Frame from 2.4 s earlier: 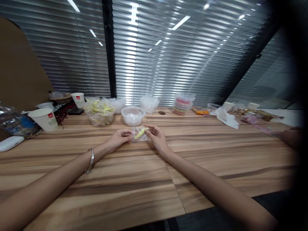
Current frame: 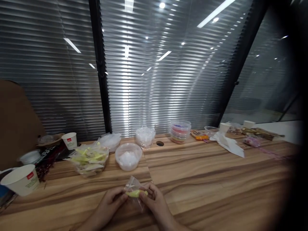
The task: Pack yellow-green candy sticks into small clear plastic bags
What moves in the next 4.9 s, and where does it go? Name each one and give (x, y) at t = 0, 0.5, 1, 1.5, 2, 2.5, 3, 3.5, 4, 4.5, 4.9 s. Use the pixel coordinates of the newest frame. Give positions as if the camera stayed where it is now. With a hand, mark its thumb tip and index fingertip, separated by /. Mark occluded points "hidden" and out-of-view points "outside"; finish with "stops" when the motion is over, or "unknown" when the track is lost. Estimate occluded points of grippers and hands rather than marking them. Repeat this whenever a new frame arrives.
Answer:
small clear plastic bag: (135, 192) (136, 192) (138, 190) (136, 191) (138, 191) (136, 191) (141, 189) (137, 190) (138, 190) (136, 189) (141, 188)
yellow-green candy stick: (135, 193) (137, 194) (137, 189) (139, 188) (140, 188) (140, 187) (141, 186) (137, 191) (138, 190) (136, 189) (141, 187)
left hand: (128, 196)/(133, 190) (129, 194)/(132, 197) (133, 195)/(136, 187) (132, 189)/(134, 188) (132, 200)/(135, 198) (133, 195)/(132, 193) (133, 195)/(135, 184) (133, 196)/(133, 188) (134, 198)/(136, 189) (131, 193)/(133, 184) (129, 189)/(135, 186)
right hand: (142, 195)/(143, 195) (143, 194)/(145, 192) (143, 191)/(144, 188) (142, 195)/(143, 186) (145, 191)/(144, 183) (145, 190)/(142, 183) (149, 184)/(147, 185) (147, 190)/(145, 190) (148, 190)/(147, 191) (146, 193)/(145, 193) (151, 186)/(149, 180)

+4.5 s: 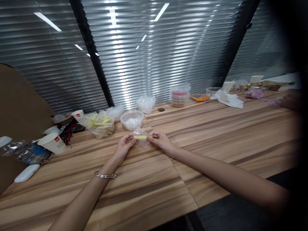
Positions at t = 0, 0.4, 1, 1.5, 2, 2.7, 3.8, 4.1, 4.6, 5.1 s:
small clear plastic bag: (141, 137) (145, 136) (144, 137) (144, 138) (142, 137) (145, 140) (145, 135) (137, 138) (139, 145) (141, 139)
yellow-green candy stick: (141, 137) (145, 135) (145, 135) (142, 135) (143, 138) (147, 139) (148, 133) (136, 138) (138, 146) (141, 139)
right hand: (149, 137)/(148, 139) (152, 132)/(151, 130) (152, 134)/(152, 127) (152, 132)/(152, 127) (151, 135)/(149, 131) (151, 136)/(150, 131) (150, 139)/(150, 133) (143, 155)/(140, 154) (146, 142)/(148, 141) (149, 138)/(149, 136)

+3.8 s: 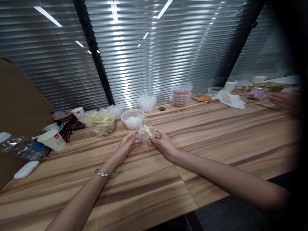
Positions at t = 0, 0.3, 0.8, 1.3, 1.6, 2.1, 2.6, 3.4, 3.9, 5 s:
small clear plastic bag: (145, 133) (137, 136) (139, 143) (142, 137) (142, 137) (143, 136) (142, 140) stops
yellow-green candy stick: (149, 132) (136, 136) (138, 144) (141, 138) (141, 138) (140, 138) (140, 141) (140, 138) (142, 141) (142, 142)
left hand: (137, 135)/(141, 132) (133, 134)/(135, 132) (137, 136)/(143, 137) (139, 138)/(139, 134) (139, 138)/(140, 134) (138, 138)/(138, 133) (139, 139)/(139, 132) (140, 140)/(141, 131) (144, 144)/(143, 135) (145, 147)/(146, 134)
right hand: (151, 137)/(150, 132) (143, 153)/(140, 152) (146, 141)/(148, 140) (149, 137)/(149, 135) (150, 139)/(149, 135) (152, 137)/(148, 137) (148, 146)/(145, 146) (148, 146)/(141, 139) (149, 143)/(144, 141) (151, 140)/(147, 138)

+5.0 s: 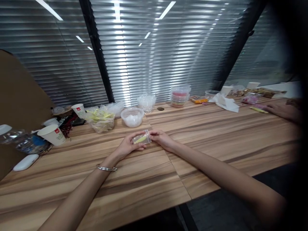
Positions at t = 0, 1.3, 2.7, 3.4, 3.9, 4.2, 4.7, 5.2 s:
yellow-green candy stick: (141, 139) (144, 140) (153, 128) (141, 141) (140, 142) (142, 140) (143, 132) (144, 132)
left hand: (144, 144)/(145, 132) (145, 147)/(146, 133) (143, 142)/(142, 130) (143, 144)/(144, 133) (144, 146)/(147, 136) (143, 144)/(142, 128) (139, 135)/(140, 133) (139, 135)/(138, 133)
right hand: (150, 137)/(146, 135) (149, 135)/(148, 139) (159, 120)/(157, 125) (148, 139)/(149, 141) (147, 140)/(148, 135) (149, 140)/(145, 136) (152, 131)/(151, 130) (151, 132)/(148, 128)

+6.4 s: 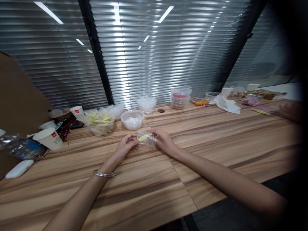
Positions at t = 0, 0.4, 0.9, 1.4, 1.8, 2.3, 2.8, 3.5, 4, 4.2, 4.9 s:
small clear plastic bag: (146, 138) (145, 140) (145, 140) (146, 141) (145, 137) (146, 138) (146, 139) (145, 137) (145, 141) (145, 138) (145, 146)
left hand: (139, 140)/(140, 137) (140, 142)/(139, 140) (140, 141)/(138, 141) (141, 142)/(140, 140) (138, 138)/(139, 137) (140, 141)/(139, 140) (140, 142)/(139, 139) (141, 143)/(141, 133) (142, 144)/(144, 138) (141, 142)/(142, 135) (147, 153)/(149, 136)
right hand: (152, 138)/(148, 134) (151, 139)/(145, 136) (152, 140)/(144, 134) (152, 140)/(146, 137) (152, 135)/(150, 131) (153, 134)/(149, 131) (151, 134)/(151, 134) (152, 134)/(152, 133) (150, 140)/(148, 136) (155, 131)/(156, 130) (153, 131)/(156, 131)

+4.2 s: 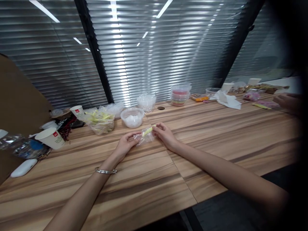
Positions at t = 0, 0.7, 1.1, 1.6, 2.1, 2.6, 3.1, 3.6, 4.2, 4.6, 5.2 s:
small clear plastic bag: (145, 135) (146, 143) (141, 146) (144, 144) (148, 145) (148, 145) (151, 148) (144, 138) (144, 142) (144, 143) (148, 149)
yellow-green candy stick: (147, 132) (149, 135) (145, 138) (142, 139) (147, 146) (150, 148) (151, 151) (146, 140) (145, 144) (145, 145) (148, 151)
left hand: (141, 140)/(142, 132) (147, 150)/(149, 133) (142, 140)/(143, 133) (141, 139)/(137, 138) (144, 142)/(141, 137) (146, 147)/(148, 137) (147, 148)/(150, 144) (142, 140)/(144, 133) (144, 143)/(144, 139) (144, 144)/(144, 140) (146, 146)/(149, 141)
right hand: (155, 128)/(156, 128) (154, 129)/(156, 129) (151, 134)/(153, 134) (147, 141)/(144, 132) (149, 138)/(146, 129) (149, 137)/(146, 131) (149, 139)/(145, 132) (148, 140)/(145, 125) (147, 145)/(142, 139) stops

